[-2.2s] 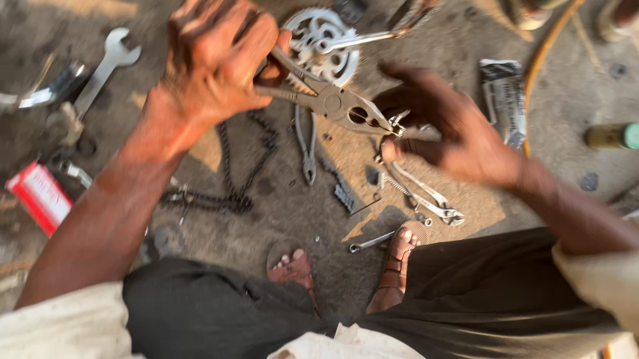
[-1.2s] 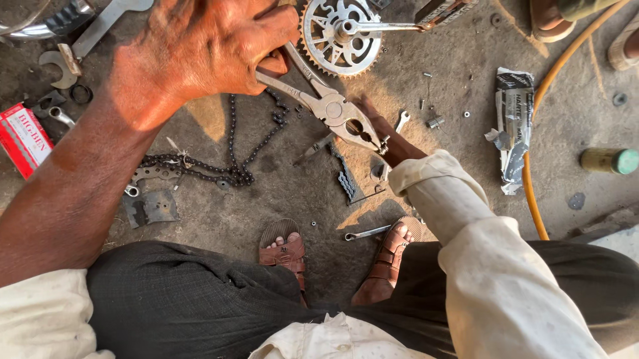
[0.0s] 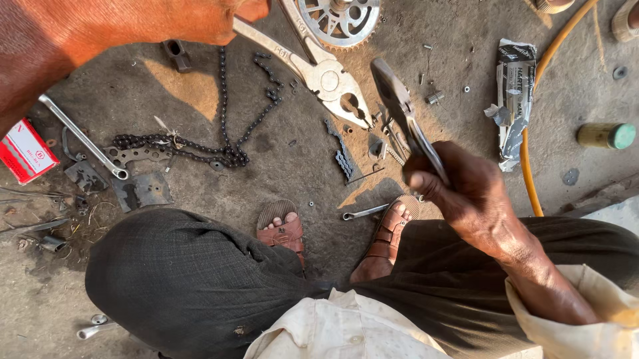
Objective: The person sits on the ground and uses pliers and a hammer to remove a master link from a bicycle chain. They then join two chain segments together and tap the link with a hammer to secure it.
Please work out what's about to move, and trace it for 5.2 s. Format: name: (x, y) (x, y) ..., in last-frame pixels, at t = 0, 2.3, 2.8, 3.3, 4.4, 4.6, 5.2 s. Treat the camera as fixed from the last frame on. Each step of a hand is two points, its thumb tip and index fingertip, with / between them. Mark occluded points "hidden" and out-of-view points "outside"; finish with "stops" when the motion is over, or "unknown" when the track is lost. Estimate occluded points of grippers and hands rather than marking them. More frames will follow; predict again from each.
steel combination pliers with curved handles: (319, 74) hidden hidden (282, 112) (293, 161) stops
steel pliers with straighter handles: (409, 122) (367, 178) (358, 177) (365, 158) (316, 143) (313, 138) (311, 96)
small chain master link: (373, 124) (340, 163) (333, 162) (339, 140) (308, 118) (302, 115) (296, 107)
right hand: (412, 182)/(412, 168) (370, 225)/(365, 215) (367, 238)/(356, 223) (370, 212)/(363, 196) (328, 177)/(328, 174) (333, 164)/(331, 162) (301, 113)/(298, 102)

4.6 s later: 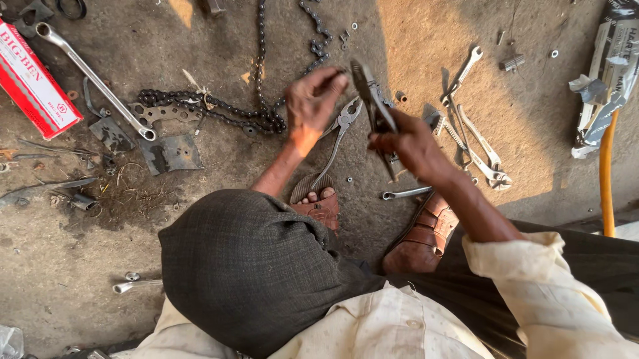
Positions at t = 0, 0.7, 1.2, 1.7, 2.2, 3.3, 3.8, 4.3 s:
steel pliers with straighter handles: (375, 110) (404, 72) stops
long dark bicycle chain: (264, 115) (264, 115) (264, 115) (253, 105) (258, 114) (257, 115) (253, 116) (247, 110)
small chain master link: (348, 76) (346, 67) (393, 52) (413, 32) (413, 20) (424, 43) (411, 52) (406, 69)
left hand: (340, 80)/(340, 77) (345, 80)/(340, 63) (310, 12)/(306, 17) outside (365, 25)/(371, 16) (408, 48)/(415, 34) (398, 62)/(402, 41) (393, 75)/(391, 57)
right hand: (380, 136)/(376, 134) (353, 75)/(350, 61) (392, 58)/(391, 59) (421, 36)/(424, 32) (414, 29)/(423, 16) (429, 36)/(431, 51) (411, 45)/(423, 54) (409, 60)/(429, 70)

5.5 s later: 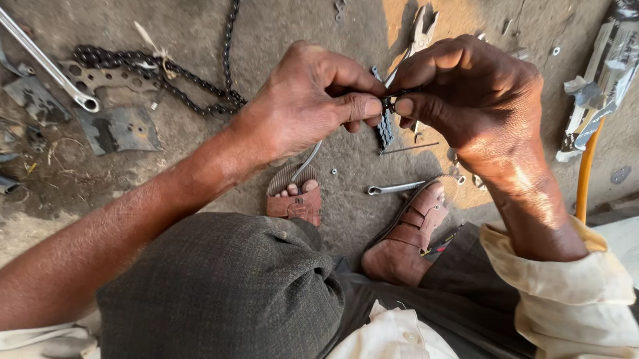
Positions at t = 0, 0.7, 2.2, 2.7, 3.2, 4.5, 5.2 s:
long dark bicycle chain: (228, 100) (239, 107) (233, 109) (231, 108) (229, 109) (232, 110) (238, 107)
small chain master link: (389, 102) (397, 126) (386, 138) (383, 137) hidden (366, 132) (399, 52)
left hand: (377, 103)/(379, 97) (392, 126)/(394, 123) (378, 135)/(377, 141) (376, 136)/(372, 143) (364, 136)/(368, 142) (364, 133)/(362, 135) (379, 68)/(386, 47)
right hand: (398, 101)/(410, 79) (402, 124)/(395, 109) (404, 133)/(398, 134) (394, 131)/(394, 136) (390, 128)/(380, 135) (377, 127)/(376, 133) (418, 46)/(411, 42)

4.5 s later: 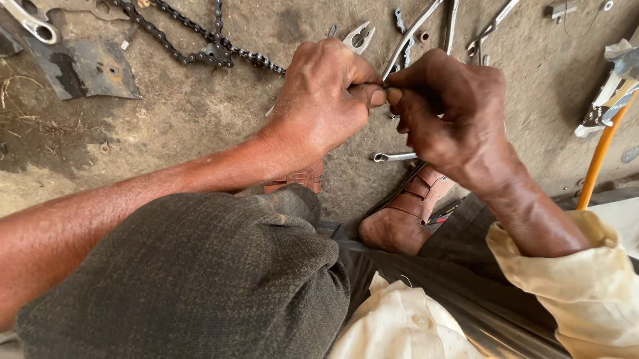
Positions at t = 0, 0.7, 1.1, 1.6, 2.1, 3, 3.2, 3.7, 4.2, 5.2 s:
long dark bicycle chain: (220, 50) (227, 44) (225, 42) (208, 18) (247, 51) (238, 54) (248, 49) (242, 44) stops
small chain master link: (385, 88) outside outside hidden hidden hidden hidden hidden hidden hidden
left hand: (381, 89)/(378, 91) (411, 2)/outside outside outside outside outside outside outside outside outside
right hand: (400, 82)/(399, 89) outside outside outside outside outside (547, 54)/(545, 52) (487, 1)/(487, 0) outside unknown

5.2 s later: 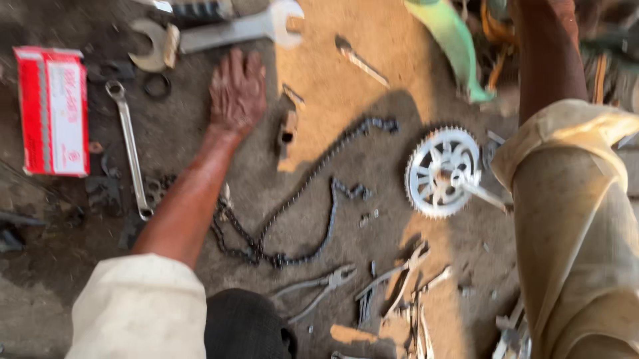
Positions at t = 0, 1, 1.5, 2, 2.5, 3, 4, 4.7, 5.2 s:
long dark bicycle chain: (270, 254) (270, 254) (270, 254) (270, 254) (272, 258) (274, 261) (275, 262) (270, 260) (257, 250)
metal-handled hammer: hidden hidden hidden (432, 266) (390, 241) (379, 233) (378, 217) (431, 288) (431, 288)
left hand: (263, 72)/(255, 53) (267, 86)/(261, 69) unknown

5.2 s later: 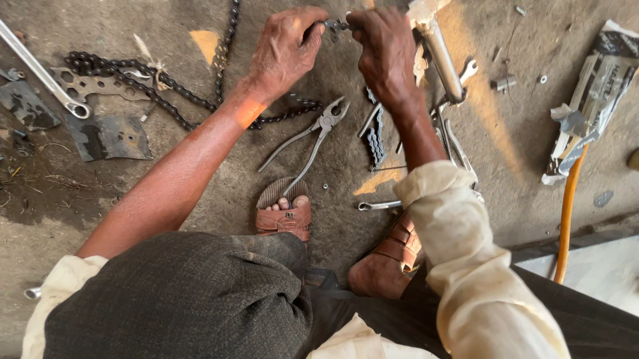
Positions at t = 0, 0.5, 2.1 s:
left hand: (324, 26)/(324, 17) (328, 40)/(327, 31) (298, 58)/(292, 59)
right hand: (357, 24)/(350, 16) (394, 40)/(384, 36) (335, 48)/(336, 57)

